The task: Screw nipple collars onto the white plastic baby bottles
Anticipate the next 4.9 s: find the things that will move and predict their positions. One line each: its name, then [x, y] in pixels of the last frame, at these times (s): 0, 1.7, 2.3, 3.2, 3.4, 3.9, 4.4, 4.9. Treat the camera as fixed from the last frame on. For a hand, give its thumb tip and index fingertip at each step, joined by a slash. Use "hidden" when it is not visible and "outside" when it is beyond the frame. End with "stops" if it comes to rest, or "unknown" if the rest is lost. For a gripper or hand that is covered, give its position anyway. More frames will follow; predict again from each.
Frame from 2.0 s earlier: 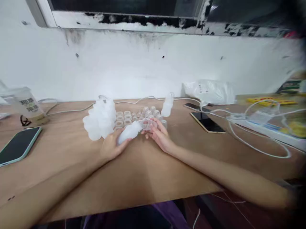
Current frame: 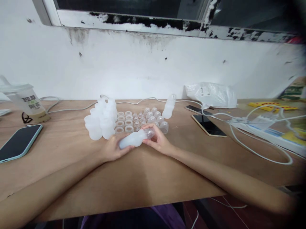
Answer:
white plastic baby bottle: [132, 140] [174, 114] stops
clear dome cap: [149, 133] [181, 102] stops
clear screw collar ring: hidden [129, 129] [129, 129] [129, 129] [129, 129] [129, 129] [129, 137] [129, 135]
left hand: [134, 146]/[134, 140] [136, 147]/[139, 138] [133, 149]/[138, 141] [131, 146]/[135, 143] [131, 146]/[132, 145] [131, 144]/[134, 134] [130, 142]/[133, 133] [130, 140]/[132, 129]
right hand: [143, 141]/[144, 130] [173, 110]/[185, 98] [139, 157]/[131, 140] [139, 152]/[132, 140] [139, 149]/[135, 144] [139, 130]/[137, 128] [137, 138]/[136, 134] [140, 135]/[137, 130]

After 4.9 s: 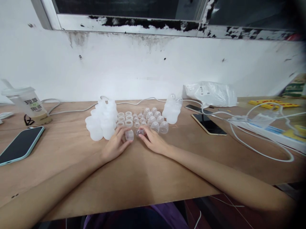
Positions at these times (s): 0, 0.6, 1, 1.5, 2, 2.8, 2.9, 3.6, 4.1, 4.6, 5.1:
clear screw collar ring: [129, 135] [129, 136] [132, 135] [132, 135] [135, 139] [135, 140] [135, 140] [134, 137] stops
clear silicone nipple: [140, 132] [140, 130] [137, 132] [134, 135] [136, 138] [135, 138] [135, 138] [134, 136] stops
left hand: [131, 140]/[132, 130] [130, 140]/[132, 130] [133, 141]/[132, 130] [134, 141]/[133, 131] [137, 145]/[137, 132] [132, 140]/[133, 138] stops
right hand: [141, 135]/[138, 130] [142, 133]/[138, 128] [141, 136]/[137, 133] [139, 141]/[133, 140] [138, 136]/[136, 135] stops

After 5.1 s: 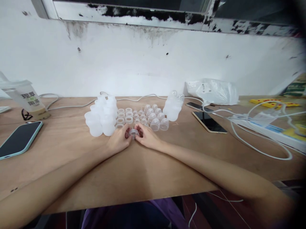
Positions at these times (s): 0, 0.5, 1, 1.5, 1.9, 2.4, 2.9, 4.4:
clear screw collar ring: [133, 132] [134, 132] [134, 135] [134, 132] [134, 128] [134, 129] [140, 123] [145, 127]
clear silicone nipple: [133, 131] [134, 131] [134, 133] [134, 130] [134, 129] [134, 130] [141, 123] [149, 126]
white plastic baby bottle: [108, 125] [108, 125] [108, 125] [108, 125] [108, 124] [108, 124] [130, 132] [131, 133]
left hand: [131, 136]/[132, 133] [131, 134]/[132, 132] [132, 133]/[131, 133] [128, 132]/[128, 130] [128, 127]/[125, 115] [109, 120]/[106, 112] [133, 127]/[131, 119] [134, 136]/[134, 129]
right hand: [137, 136]/[136, 132] [137, 134]/[136, 131] [137, 133]/[134, 133] [136, 133]/[129, 126] [138, 128]/[134, 123] [137, 129]/[133, 124] [143, 123]/[142, 118] [146, 133]/[141, 122]

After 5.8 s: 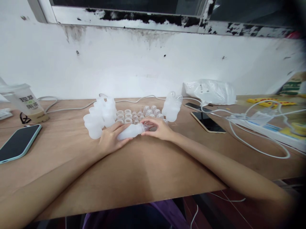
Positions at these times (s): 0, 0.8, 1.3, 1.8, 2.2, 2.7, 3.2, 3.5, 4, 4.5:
right hand: [143, 134]/[140, 124] [142, 128]/[139, 125] [142, 129]/[139, 126] [141, 129]/[138, 126] [140, 132]/[137, 119] [139, 131]/[140, 131] [139, 131]/[140, 131] [142, 139]/[138, 126] [139, 136]/[137, 128] [137, 131]/[139, 131]

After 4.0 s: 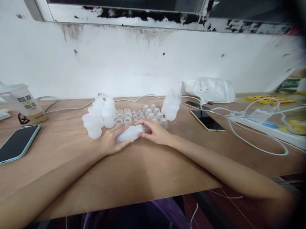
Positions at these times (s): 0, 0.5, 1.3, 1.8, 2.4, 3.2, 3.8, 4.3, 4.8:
clear screw collar ring: [142, 129] [143, 129] [141, 126] [136, 121] [134, 118] [135, 118] [137, 119] [141, 124] [142, 126]
clear silicone nipple: [146, 128] [146, 128] [145, 125] [140, 119] [137, 115] [138, 115] [141, 117] [145, 122] [146, 124]
white plastic baby bottle: [130, 134] [130, 132] [129, 130] [125, 128] [124, 126] [124, 126] [126, 127] [129, 131] [130, 131]
clear dome cap: [163, 123] [163, 123] [163, 125] [164, 125] [143, 124] [146, 119] [147, 117] [145, 123] [146, 124]
left hand: [131, 141]/[131, 126] [130, 139]/[130, 126] [130, 136]/[129, 123] [128, 133]/[125, 120] [127, 131]/[124, 121] [127, 131]/[124, 122] [129, 133]/[125, 123] [131, 138]/[129, 125] [133, 138]/[132, 127]
right hand: [138, 135]/[136, 127] [136, 131]/[139, 130] [150, 113]/[149, 117] [166, 127]/[165, 121] [148, 127]/[141, 119] [147, 122]/[146, 114] [148, 120]/[145, 112] [142, 130]/[138, 119] [142, 132]/[140, 122]

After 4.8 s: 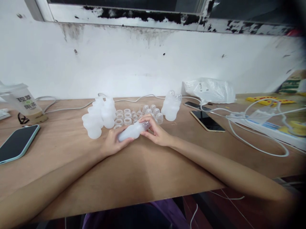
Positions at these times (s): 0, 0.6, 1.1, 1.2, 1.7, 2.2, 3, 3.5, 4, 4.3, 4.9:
clear screw collar ring: [142, 127] [177, 100] [183, 106] [182, 105] [181, 106] [185, 107] stops
clear silicone nipple: [146, 125] [181, 95] [185, 101] [184, 101] [183, 101] [187, 103] stops
white plastic baby bottle: [131, 132] [167, 115] [179, 118] stops
clear dome cap: [146, 125] [181, 95] [185, 100] [184, 100] [183, 101] [187, 103] stops
clear screw collar ring: [118, 127] [118, 127] [118, 127] [118, 127] [118, 127] [118, 127] [118, 127] [115, 130] [122, 133] [125, 134] [126, 131]
clear silicone nipple: [144, 128] [144, 128] [144, 128] [144, 128] [144, 128] [144, 128] [144, 128] [144, 128] [142, 132] [141, 134] [138, 130]
left hand: [133, 138]/[132, 128] [136, 139]/[138, 128] [135, 138]/[137, 128] [135, 137]/[137, 129] [136, 144]/[139, 137] [135, 147]/[137, 143] [133, 145]/[137, 140] [130, 140]/[129, 139] [129, 139]/[131, 137] [129, 137]/[128, 129] [129, 135]/[126, 126]
right hand: [142, 133]/[140, 123] [166, 107]/[175, 89] [177, 108]/[182, 95] [177, 110]/[183, 97] [174, 109]/[182, 96] [138, 148]/[130, 135] [136, 148]/[130, 133] [138, 140]/[134, 132] unknown

